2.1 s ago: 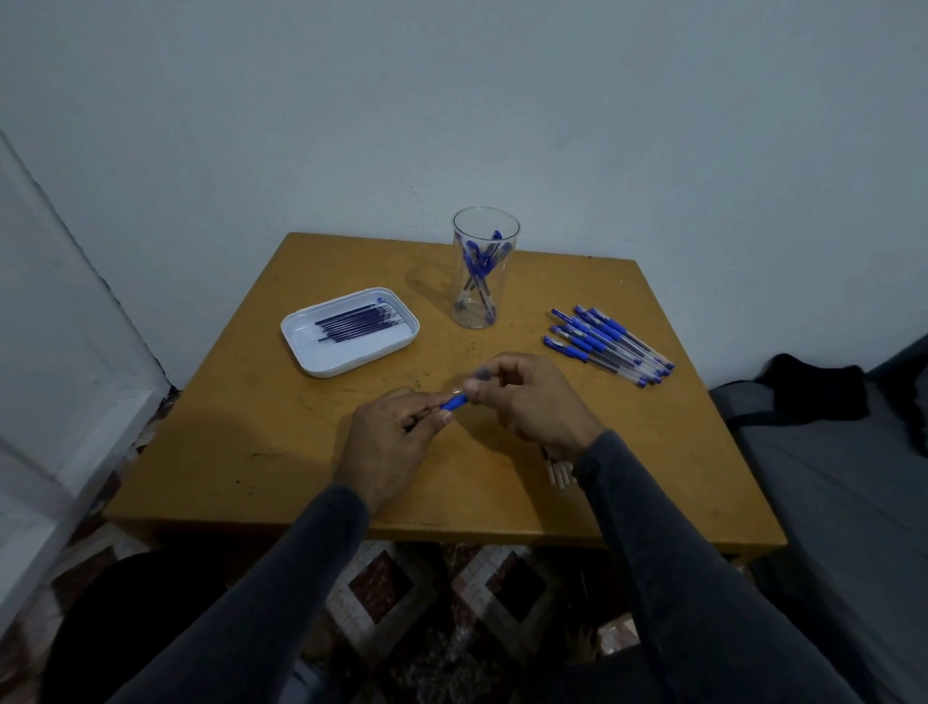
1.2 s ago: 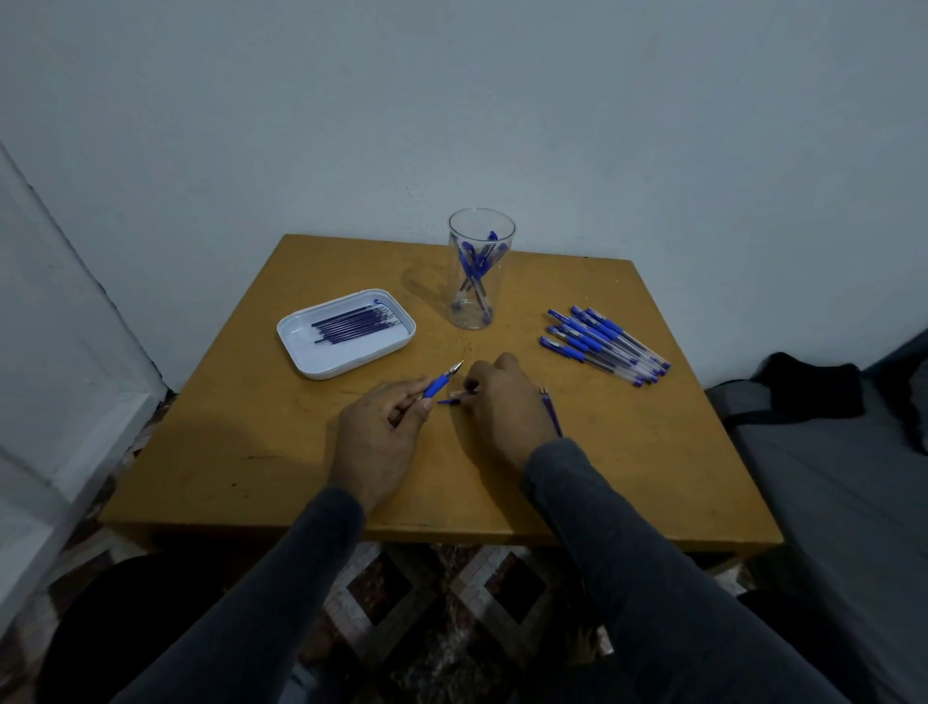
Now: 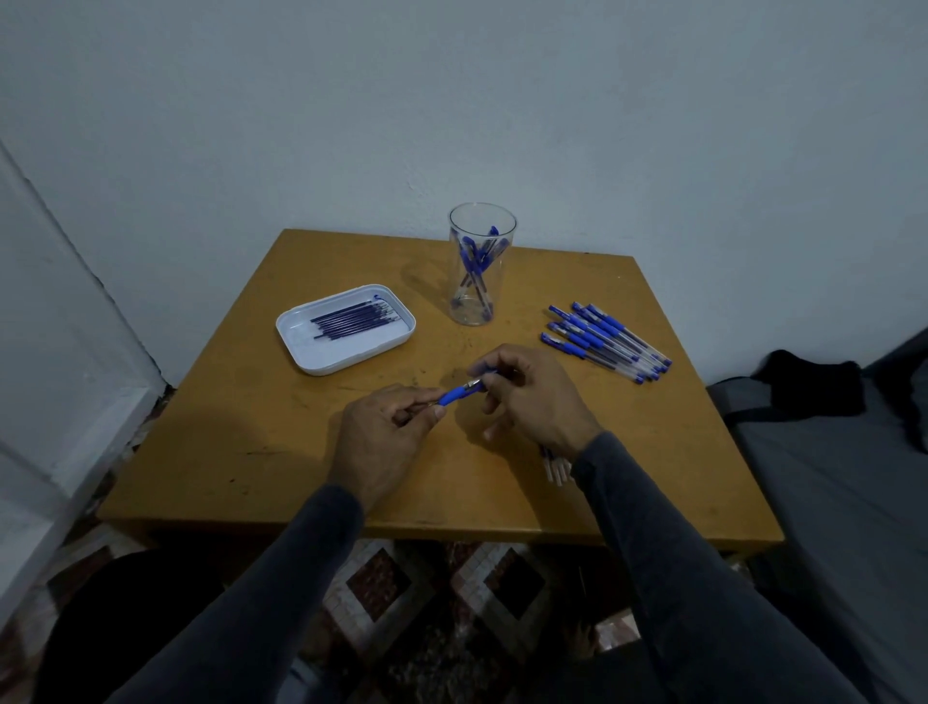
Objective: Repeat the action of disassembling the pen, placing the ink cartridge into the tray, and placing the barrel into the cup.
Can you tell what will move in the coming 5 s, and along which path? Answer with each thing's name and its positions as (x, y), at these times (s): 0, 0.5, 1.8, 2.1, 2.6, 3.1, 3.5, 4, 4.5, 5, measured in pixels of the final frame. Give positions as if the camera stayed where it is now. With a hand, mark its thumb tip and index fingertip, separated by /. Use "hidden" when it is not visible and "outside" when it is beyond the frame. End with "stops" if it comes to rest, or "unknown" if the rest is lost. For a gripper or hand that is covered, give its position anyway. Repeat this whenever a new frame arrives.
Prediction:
blue-grip pen: (450, 396) (442, 387) (535, 178) (511, 179) (482, 256) hidden hidden hidden hidden hidden
clear and blue pen cap: (477, 385) (466, 367) (570, 152) (532, 153) hidden hidden hidden hidden hidden hidden
blue-grip pen: (579, 353) (579, 353) (579, 353) (579, 353) (579, 353) (579, 353) (569, 347) (559, 335) (467, 383) (448, 404)
clear and blue pen cap: (551, 340) (551, 340) (551, 340) (551, 340) (551, 340) (551, 340) (551, 340) (540, 325) (483, 347) (470, 385)
left hand: (438, 408)/(443, 386) (428, 400)/(434, 379) (482, 366)/(476, 335) (499, 359)/(491, 332) (498, 359)/(491, 337) (496, 361)/(489, 339) (497, 360)/(490, 337) (495, 364)/(489, 343) (455, 375)/(463, 364) (441, 410)/(450, 394)
right hand: (487, 375)/(474, 372) (457, 391)/(471, 354) (550, 175)/(582, 130) (522, 171)/(536, 134) (491, 212)/(485, 204) (572, 282)/(568, 280) (572, 350)/(571, 341) (562, 340)/(562, 326) (473, 352)/(480, 350) (462, 385)/(458, 389)

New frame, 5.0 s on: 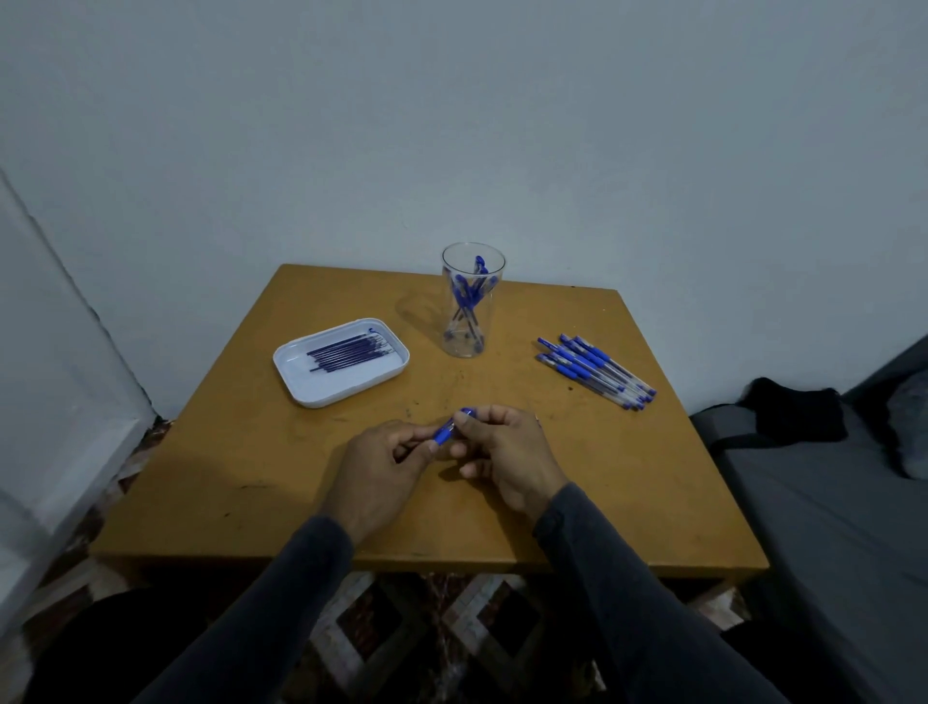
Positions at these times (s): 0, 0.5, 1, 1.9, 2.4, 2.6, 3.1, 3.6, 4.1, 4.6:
left hand: (434, 441)/(443, 425) (438, 440)/(445, 446) (437, 438)/(445, 440) (434, 447)/(433, 418) (436, 449)/(440, 430) (438, 451)/(439, 431) (436, 451)/(439, 428) (436, 451)/(438, 430) (427, 442)/(428, 422) (427, 440)/(428, 418)
right hand: (454, 417)/(451, 420) (459, 419)/(454, 420) (474, 402)/(469, 406) (463, 389)/(459, 428) (461, 428)/(454, 421) (455, 413)/(463, 435) (464, 430)/(453, 414) (463, 424)/(459, 422) (456, 426)/(459, 423) (466, 420)/(462, 417)

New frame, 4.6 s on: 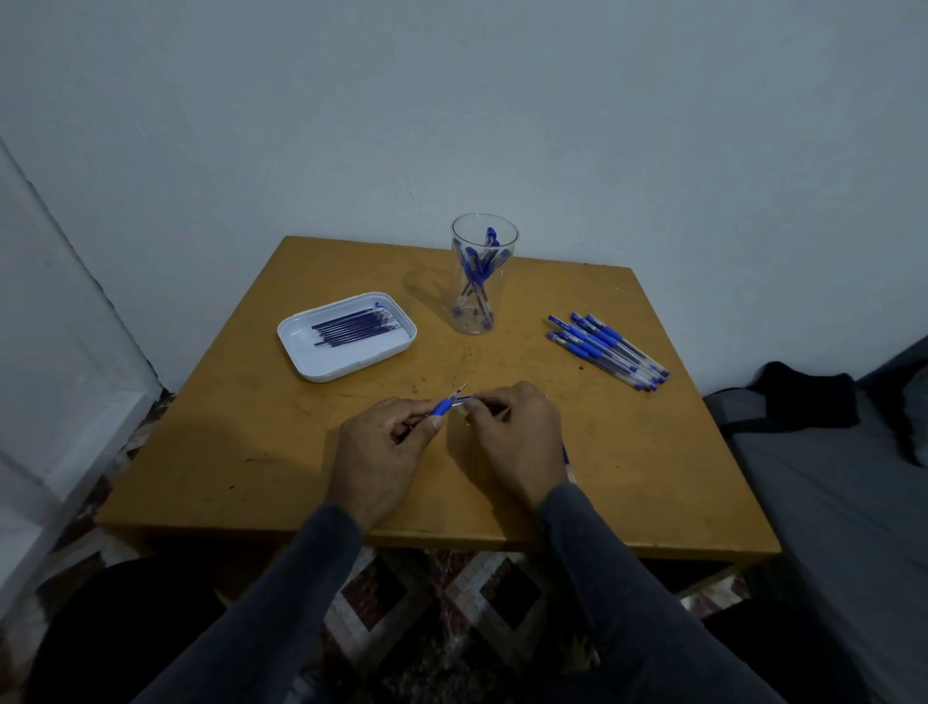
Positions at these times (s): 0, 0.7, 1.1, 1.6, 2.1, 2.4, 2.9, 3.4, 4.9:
blue-grip pen: (441, 409) (446, 413) (448, 415) (449, 417) (449, 416) (449, 413) (366, 363) (263, 357) (417, 379)
blue ink cartridge: (460, 392) (551, 372) (571, 395) (563, 428) (562, 433) (562, 435) hidden hidden hidden
left hand: (435, 416)/(436, 395) (440, 418)/(442, 394) (441, 420)/(441, 396) (441, 420)/(442, 397) (441, 420)/(441, 396) (441, 419)/(440, 396) (361, 369)/(361, 352) (251, 362)/(255, 350) (411, 386)/(413, 367)
right hand: (474, 397)/(470, 394) (583, 333)/(574, 327) (568, 392)/(574, 381) (572, 407)/(564, 415) (566, 409)/(561, 416) (565, 409)/(561, 413) (468, 359)/(465, 356) (353, 330)/(341, 330) (469, 348)/(460, 344)

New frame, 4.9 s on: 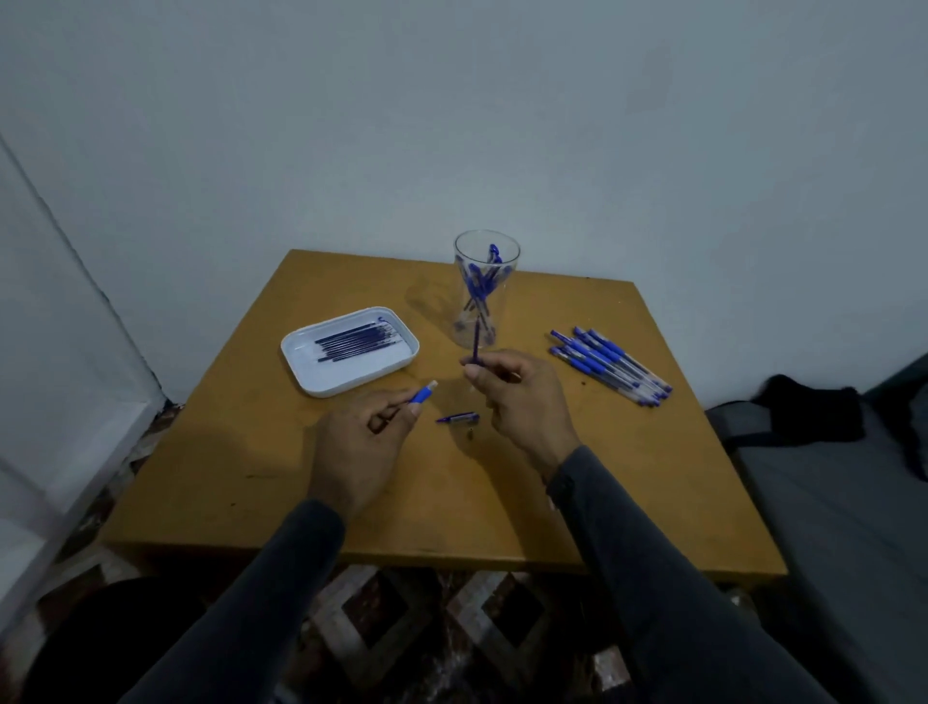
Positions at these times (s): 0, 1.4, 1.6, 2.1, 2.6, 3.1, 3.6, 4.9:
blue-grip pen: (419, 396) (443, 415) (444, 416) (446, 419) (449, 423) (452, 425) (450, 424) (440, 411)
clear and blue pen cap: (460, 418) (460, 418) (460, 418) (460, 418) hidden hidden hidden (496, 382)
metal pen tip cone: (471, 435) (471, 435) (476, 425) (487, 396) (473, 410) (468, 416) (466, 413) (460, 395)
blue ink cartridge: (476, 343) (462, 400) (463, 402) (467, 404) (464, 413) hidden hidden hidden
left hand: (413, 404)/(415, 384) (434, 424)/(437, 400) (435, 424)/(437, 401) (436, 428)/(439, 405) (440, 432)/(445, 409) (443, 433)/(449, 410) (441, 431)/(447, 409) (431, 424)/(433, 401)
right hand: (471, 366)/(462, 362) (493, 399)/(485, 402) (467, 429)/(470, 425) (491, 395)/(486, 391) (481, 407)/(472, 407) (474, 403)/(469, 406) (464, 397)/(469, 421) (492, 389)/(492, 376)

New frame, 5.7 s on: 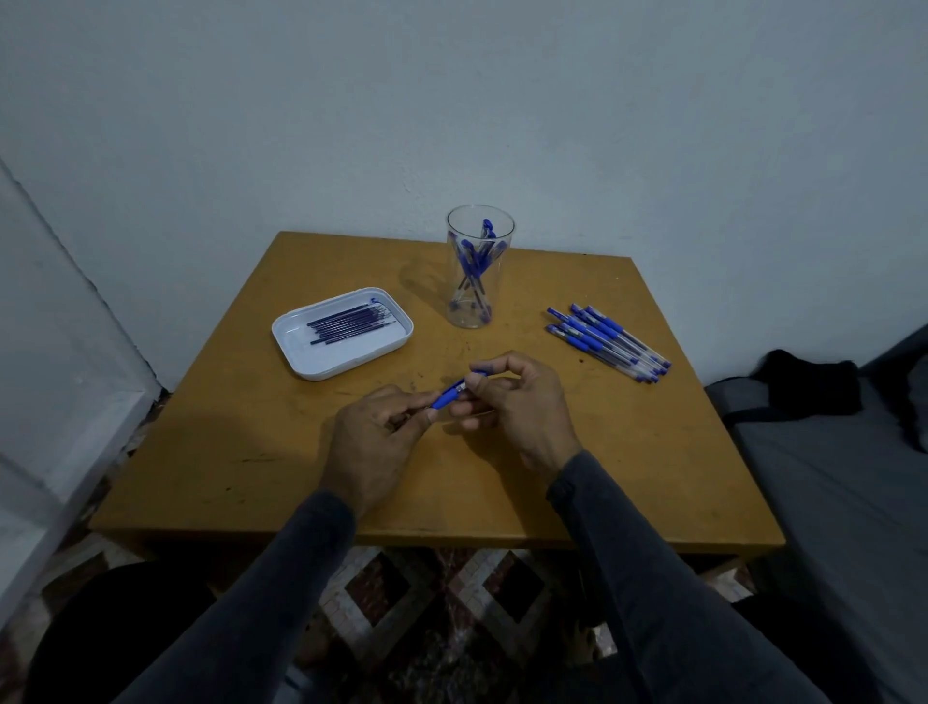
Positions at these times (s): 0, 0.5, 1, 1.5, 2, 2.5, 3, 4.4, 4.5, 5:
blue-grip pen: (444, 399) (441, 399) (505, 289) (520, 185) (475, 249) hidden hidden hidden hidden hidden
clear and blue pen cap: (470, 380) (468, 379) (537, 258) (551, 158) hidden hidden hidden hidden hidden hidden
blue-grip pen: hidden hidden hidden hidden hidden hidden (584, 338) (525, 346) (504, 356) (462, 394)
clear and blue pen cap: hidden hidden hidden hidden hidden hidden hidden (524, 312) (512, 327) (486, 377)
left hand: (432, 410)/(437, 387) (429, 410)/(436, 389) (435, 387)/(435, 359) (492, 368)/(483, 342) (491, 370)/(482, 347) (490, 368)/(483, 345) (490, 370)/(484, 346) (481, 377)/(484, 368) (473, 372)/(485, 371) (460, 402)/(465, 398)
right hand: (470, 378)/(471, 371) (457, 385)/(464, 371) (521, 266)/(538, 243) (539, 167)/(557, 145) (485, 212)/(484, 211) (575, 277)/(567, 281) (587, 350)/(587, 343) (520, 333)/(520, 303) (505, 349)/(509, 320) (473, 381)/(471, 378)

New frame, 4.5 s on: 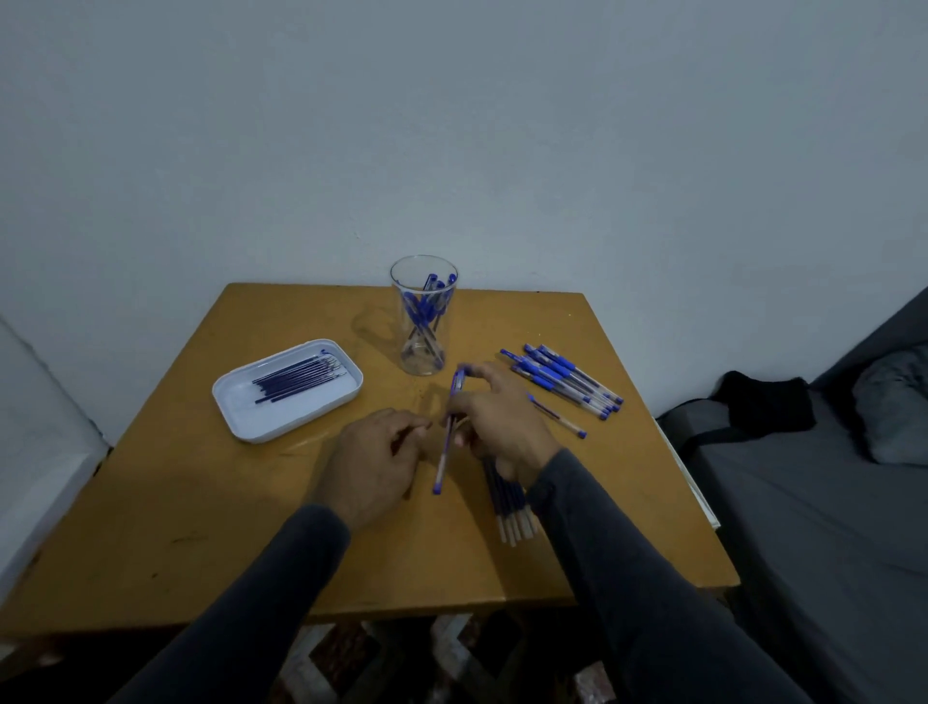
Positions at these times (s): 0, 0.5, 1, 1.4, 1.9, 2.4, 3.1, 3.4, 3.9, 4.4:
blue-grip pen: (452, 408) (410, 452) (405, 457) (404, 455) (362, 427) (381, 442) (400, 457) (399, 456) (398, 454) (393, 449)
clear and blue pen cap: (458, 379) (433, 432) (428, 440) (427, 441) (424, 433) (403, 453) (411, 456) stops
metal pen tip cone: hidden hidden hidden hidden (374, 407) (399, 420) (416, 448) (415, 445) (413, 441) (423, 421)
left hand: (422, 426)/(434, 423) (407, 461)/(413, 455) (404, 461)/(412, 468) (400, 459)/(408, 463) (359, 438)/(362, 417) (378, 455)/(373, 419) (389, 469)/(397, 449) (390, 469)/(395, 447) (390, 467)/(392, 446) (385, 461)/(390, 444)
right hand: (452, 401)/(456, 370) (420, 437)/(419, 432) (421, 440)/(414, 443) (422, 438)/(414, 439) (433, 431)/(433, 421) (419, 444)/(416, 435) (415, 437)/(410, 441) (413, 434)/(418, 408) (414, 430)/(418, 439) (425, 424)/(416, 422)

